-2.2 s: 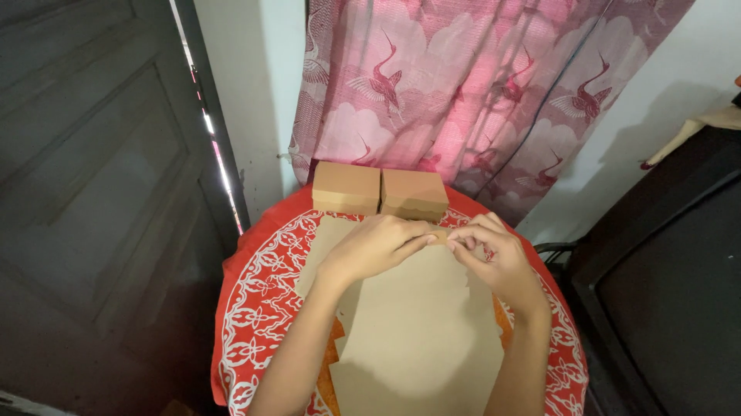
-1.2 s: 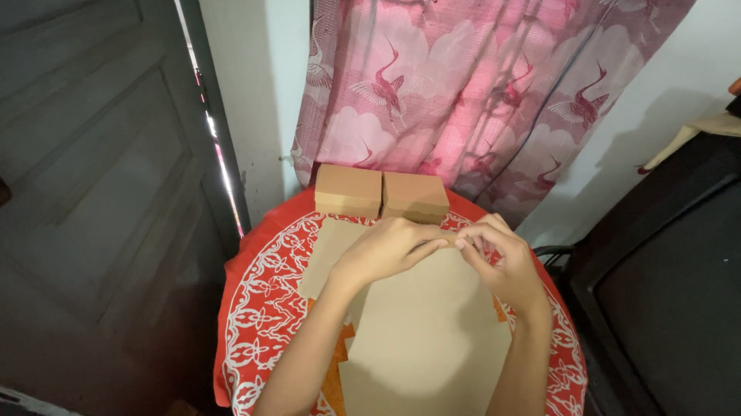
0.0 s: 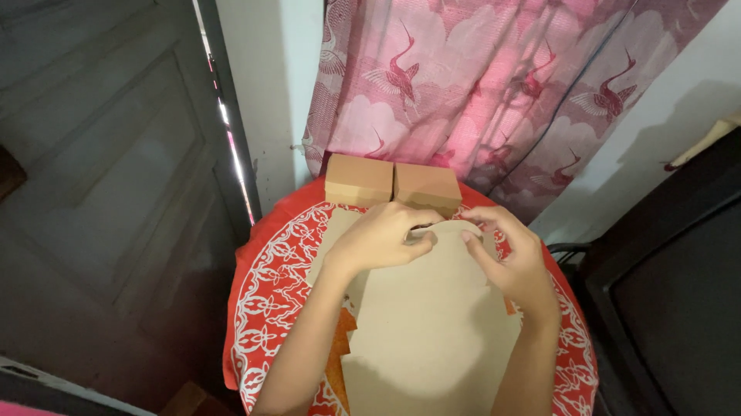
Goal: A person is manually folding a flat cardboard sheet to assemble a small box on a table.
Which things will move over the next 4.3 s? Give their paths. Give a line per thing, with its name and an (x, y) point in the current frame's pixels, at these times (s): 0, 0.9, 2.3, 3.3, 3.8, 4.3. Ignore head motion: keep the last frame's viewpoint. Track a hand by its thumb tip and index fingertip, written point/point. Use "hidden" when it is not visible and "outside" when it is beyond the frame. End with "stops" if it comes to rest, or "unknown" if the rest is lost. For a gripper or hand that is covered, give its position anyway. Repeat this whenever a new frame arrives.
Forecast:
flat die-cut cardboard sheet: (432, 324) (459, 318) (449, 320) stops
left hand: (430, 237)/(426, 238) (421, 216)/(422, 206) (469, 237)/(463, 224) (466, 224)/(469, 216) (461, 224)/(464, 219) (466, 219)/(466, 217)
right hand: (463, 235)/(464, 215) (532, 225)/(551, 204) (472, 219)/(469, 215) (472, 219)/(473, 217) (471, 222)/(471, 218) (475, 217)/(474, 215)

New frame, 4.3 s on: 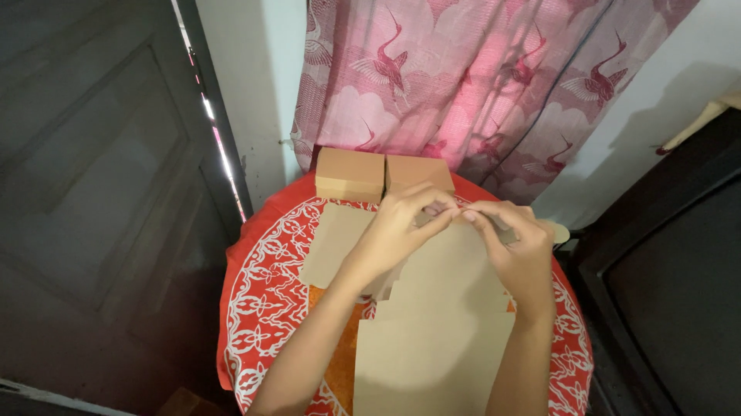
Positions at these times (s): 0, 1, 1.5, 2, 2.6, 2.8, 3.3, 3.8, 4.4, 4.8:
flat die-cut cardboard sheet: (442, 317) (447, 314) (446, 316) (435, 312) (428, 308) (435, 304) (438, 292) (435, 289) stops
left hand: (456, 213)/(456, 211) (466, 215)/(470, 217) (472, 220)/(472, 210) (466, 228)/(470, 198) (453, 214)/(463, 194) (439, 204)/(445, 187) (423, 185)/(422, 178) (415, 180)/(420, 180) (410, 172)/(420, 151) (414, 189)/(437, 164)
right hand: (465, 210)/(464, 208) (483, 206)/(482, 207) (486, 204)/(487, 203) (475, 212)/(476, 205) (475, 209)/(481, 204) (499, 204)/(512, 194) (558, 205)/(574, 184) (562, 203)/(566, 201) (533, 216)/(538, 211) (547, 207)/(572, 225)

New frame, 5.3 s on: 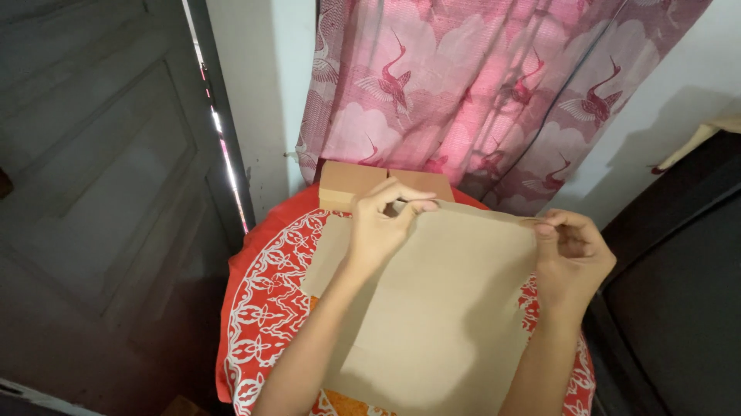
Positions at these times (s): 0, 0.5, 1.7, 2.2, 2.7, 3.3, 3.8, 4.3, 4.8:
flat die-cut cardboard sheet: (443, 303) (441, 302) (431, 293) (432, 295) (434, 298) (438, 305) (434, 302) (432, 310) (423, 314)
left hand: (429, 199)/(433, 200) (427, 196)/(416, 189) (405, 183)/(406, 171) (411, 183)/(408, 180) (422, 197)/(406, 178) (438, 208)/(431, 178) (435, 210)/(437, 194) (448, 218)/(459, 221) (447, 217)/(447, 225)
right hand: (540, 220)/(547, 223) (531, 211)/(541, 218) (526, 211)/(537, 200) (549, 219)/(538, 216) (526, 238)/(526, 237) (520, 234)/(545, 242) (515, 223)/(520, 225) (465, 216)/(468, 221) (459, 217)/(464, 223)

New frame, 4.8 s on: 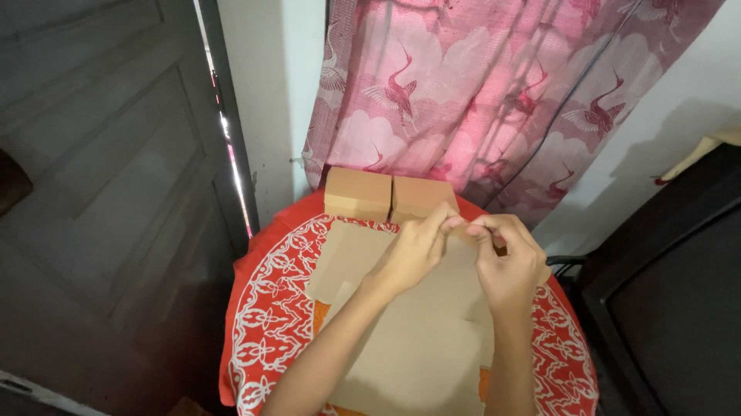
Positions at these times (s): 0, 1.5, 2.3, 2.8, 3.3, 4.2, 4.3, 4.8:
flat die-cut cardboard sheet: (428, 317) (439, 305) (451, 295) (431, 305) (377, 330) (375, 334) (376, 332) (380, 319)
left hand: (453, 221)/(453, 229) (408, 204)/(440, 202) (444, 235)/(444, 221) (437, 243)/(435, 223) (412, 284)/(409, 272) (417, 289)/(410, 275) (417, 289)/(411, 275) (418, 277)/(417, 269)
right hand: (466, 221)/(471, 228) (524, 237)/(523, 242) (578, 223)/(575, 256) (564, 262)/(583, 250) (473, 355)/(496, 324) (451, 292)/(443, 272) (453, 293)/(450, 270) (451, 288)/(449, 271)

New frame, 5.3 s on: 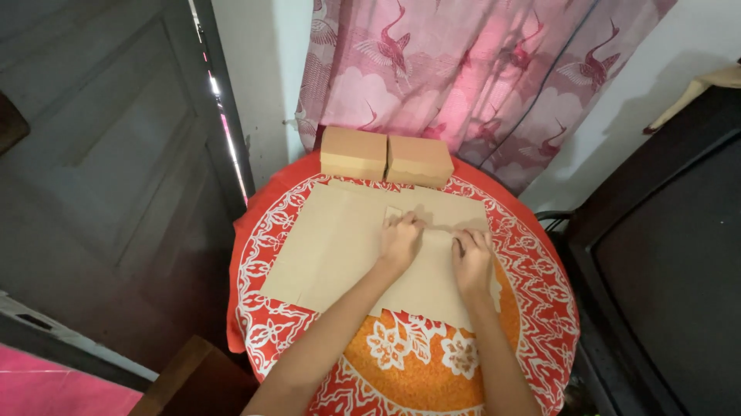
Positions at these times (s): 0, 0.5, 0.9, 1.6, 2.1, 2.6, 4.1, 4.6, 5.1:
left hand: (418, 230)/(422, 230) (418, 246)/(427, 223) (424, 241)/(425, 234) (443, 255)/(437, 242) (445, 256)/(440, 242) (435, 255)/(439, 244) (434, 249)/(435, 240) stops
right hand: (455, 241)/(454, 238) (449, 245)/(455, 239) (463, 248)/(453, 244) (459, 247)/(452, 250) (460, 252)/(449, 252) (450, 252)/(452, 253) (437, 237)/(436, 248) (439, 234)/(433, 238) (441, 245)/(441, 250)

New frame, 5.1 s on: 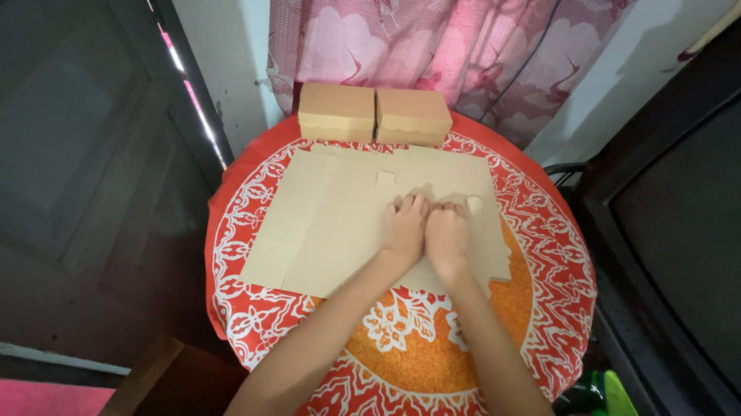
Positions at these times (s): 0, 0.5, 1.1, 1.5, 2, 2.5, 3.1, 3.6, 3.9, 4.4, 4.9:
left hand: (424, 220)/(427, 207) (433, 223)/(437, 207) (417, 218)/(416, 202) (412, 215)/(414, 204) (407, 216)/(408, 204) (421, 218)/(415, 205) (436, 222)/(423, 209) (454, 237)/(427, 221) (451, 242)/(424, 220) (455, 244)/(430, 208) (455, 244)/(437, 211)
right hand: (435, 210)/(436, 215) (440, 203)/(454, 216) (426, 200)/(423, 205) (436, 205)/(432, 212) (442, 213)/(434, 206) (449, 199)/(449, 194) (444, 202)/(450, 195) (428, 202)/(438, 196) (410, 200)/(415, 197) (444, 203)/(457, 196) (460, 208)/(474, 201)

